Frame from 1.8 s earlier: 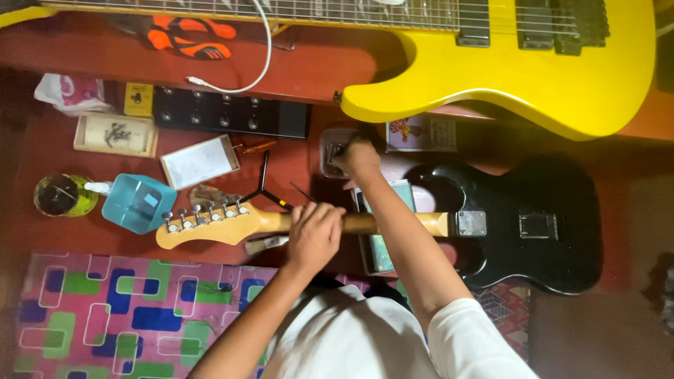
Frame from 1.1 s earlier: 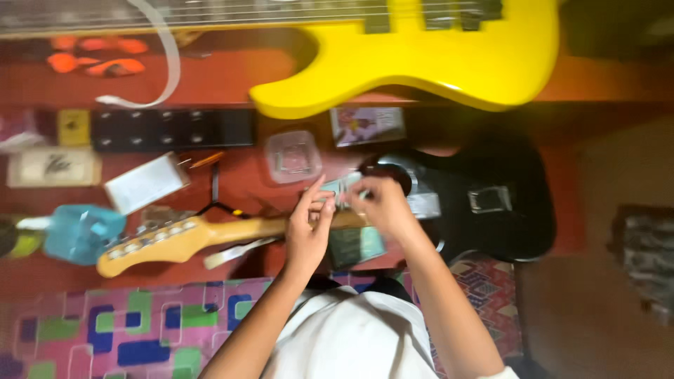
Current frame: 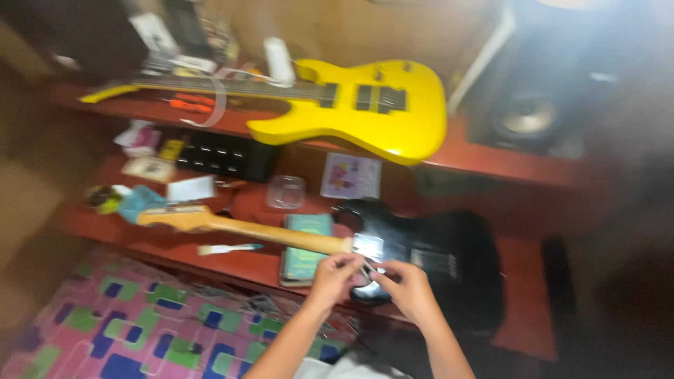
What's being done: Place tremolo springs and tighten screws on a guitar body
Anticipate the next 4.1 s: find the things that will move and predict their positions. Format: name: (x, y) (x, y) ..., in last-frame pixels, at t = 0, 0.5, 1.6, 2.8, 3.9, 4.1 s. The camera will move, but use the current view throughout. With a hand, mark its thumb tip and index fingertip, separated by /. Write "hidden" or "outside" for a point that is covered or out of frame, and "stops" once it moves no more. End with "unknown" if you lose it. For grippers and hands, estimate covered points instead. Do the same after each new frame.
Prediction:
silver tremolo spring: (368, 271) (266, 281) (435, 278) (439, 257) hidden hidden
silver tremolo spring: (379, 271) (289, 266) (469, 275) (463, 249) (447, 256) (442, 259)
left hand: (361, 261)/(363, 259) (263, 268)/(265, 266) (437, 263)/(439, 256) (451, 250)/(456, 245) (421, 253)/(424, 250) (422, 251)/(422, 249)
right hand: (374, 275)/(374, 269) (285, 273)/(291, 261) (474, 271)/(480, 256) (459, 251)/(457, 241) (452, 262)/(447, 255) (449, 265)/(444, 257)

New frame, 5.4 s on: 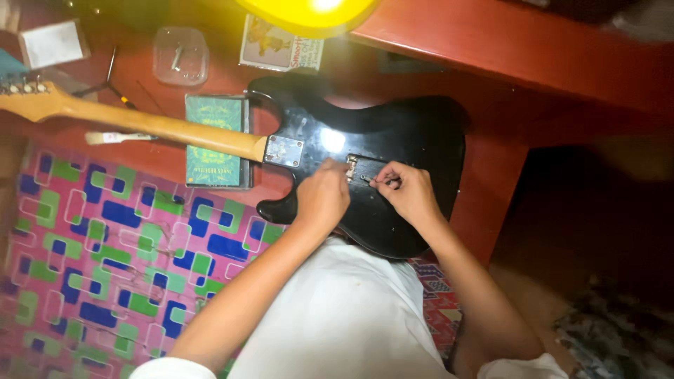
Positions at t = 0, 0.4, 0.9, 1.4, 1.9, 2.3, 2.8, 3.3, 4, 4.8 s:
left hand: (342, 181)/(348, 173) (336, 189)/(342, 170) (344, 194)/(364, 180) (347, 172)/(351, 159) (343, 166)/(343, 166) (345, 170)/(338, 174) (347, 171)/(348, 176) (346, 175)/(350, 181) (347, 178)/(351, 183) (368, 183)/(371, 180)
right hand: (376, 187)/(378, 181) (376, 187)/(376, 181) (374, 187)/(376, 182) (375, 185)/(378, 182) (376, 186)/(379, 181) (376, 185)/(379, 180) (377, 184)/(379, 180) (375, 184)/(377, 180) (372, 184)/(372, 182) (404, 186)/(398, 178)

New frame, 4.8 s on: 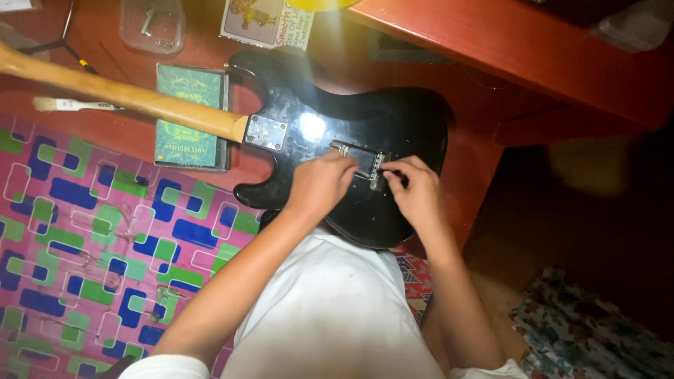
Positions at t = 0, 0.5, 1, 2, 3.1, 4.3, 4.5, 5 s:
red-handled screwdriver: (116, 63) (116, 63) (116, 63) (116, 63) (116, 63) (116, 63) (161, 96) (304, 203)
silver tremolo spring: hidden hidden (326, 163) (206, 84) hidden hidden hidden hidden
left hand: (351, 170)/(355, 168) (334, 163)/(333, 163) (333, 164)/(330, 164) (216, 85)/(217, 73) outside (90, 104)/(92, 101) (109, 118)/(109, 114) (161, 159)/(158, 153)
right hand: (387, 176)/(381, 168) (357, 170)/(352, 165) (355, 172)/(355, 166) (211, 106)/(213, 72) (85, 37)/(87, 19) (130, 125)/(132, 101) (115, 150)/(132, 125) (323, 224)/(324, 217)

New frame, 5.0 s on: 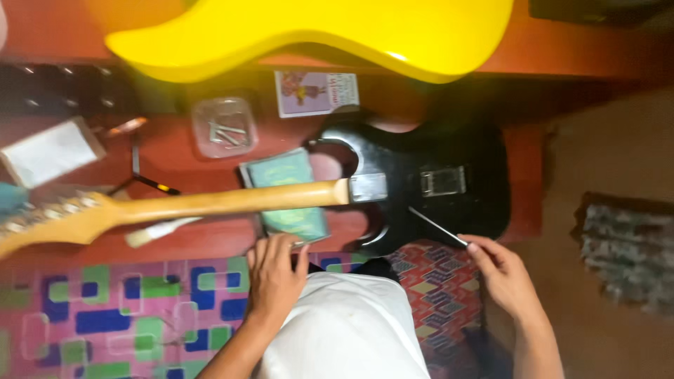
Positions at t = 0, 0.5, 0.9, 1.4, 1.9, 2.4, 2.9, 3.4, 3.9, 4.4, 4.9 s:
red-handled screwdriver: (451, 235) (488, 192) (482, 192) (483, 192) (482, 192) (481, 192) (479, 193) (483, 191) (485, 193) (484, 191) (490, 179)
left hand: (305, 248)/(299, 243) (436, 202)/(436, 191) (436, 202)/(440, 191) (436, 202)/(441, 191) (437, 197)/(437, 188) (437, 193)/(441, 174) (431, 194)/(430, 177) stops
right hand: (470, 247)/(459, 240) (496, 196)/(490, 194) (487, 194)/(483, 193) (490, 194)/(486, 192) (489, 194)/(485, 191) (486, 194)/(482, 192) (485, 195)/(482, 192) (502, 188)/(491, 191) (499, 201)/(493, 191) (500, 197)/(492, 188) (502, 184)/(499, 176)

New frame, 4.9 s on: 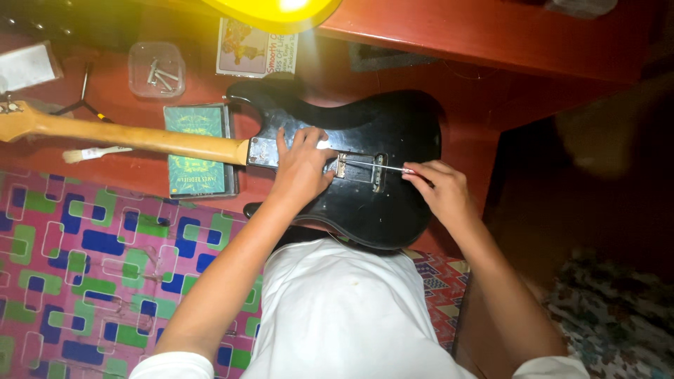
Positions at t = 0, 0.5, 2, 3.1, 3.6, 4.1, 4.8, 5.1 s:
right hand: (406, 177)/(402, 167) (406, 175)/(402, 164) (404, 168)/(403, 159) (397, 176)/(392, 172) (399, 163)/(391, 160) (398, 163)/(391, 160) (406, 167)/(398, 163) (407, 165)/(397, 163)

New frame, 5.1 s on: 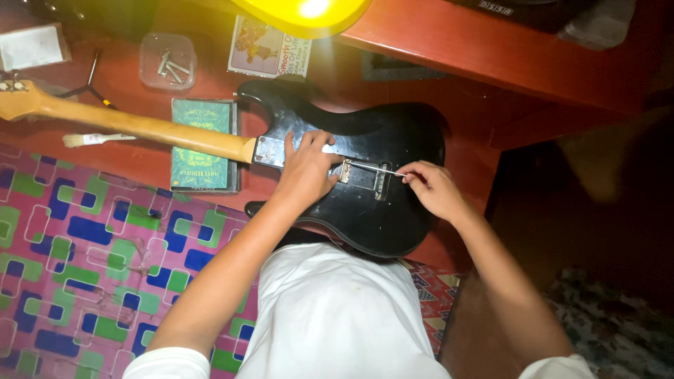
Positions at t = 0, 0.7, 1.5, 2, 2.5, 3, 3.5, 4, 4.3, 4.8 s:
right hand: (409, 176)/(400, 173) (404, 174)/(402, 176) (398, 186)/(393, 166) (406, 189)/(402, 185) (416, 188)/(407, 184) stops

